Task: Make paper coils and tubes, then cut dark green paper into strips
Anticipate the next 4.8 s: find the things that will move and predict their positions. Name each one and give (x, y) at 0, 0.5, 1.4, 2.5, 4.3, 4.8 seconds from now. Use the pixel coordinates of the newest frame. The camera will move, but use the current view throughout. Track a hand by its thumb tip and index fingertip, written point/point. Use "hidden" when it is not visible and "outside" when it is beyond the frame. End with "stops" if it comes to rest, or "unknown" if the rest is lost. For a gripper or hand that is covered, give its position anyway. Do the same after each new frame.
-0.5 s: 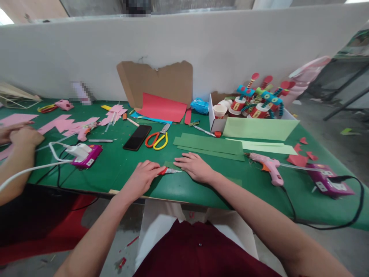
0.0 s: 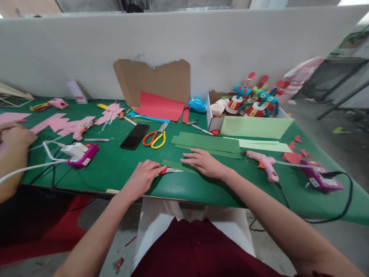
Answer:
red utility knife: (168, 170) (172, 170) (177, 172) (173, 170) stops
narrow dark green paper strip: (199, 171) (200, 173) (197, 172) (193, 172) stops
left hand: (156, 172)/(167, 169) (163, 171)/(172, 168) (168, 174)/(178, 171) (163, 172)/(174, 169) stops
right hand: (191, 164)/(180, 161) (197, 169)/(186, 166) stops

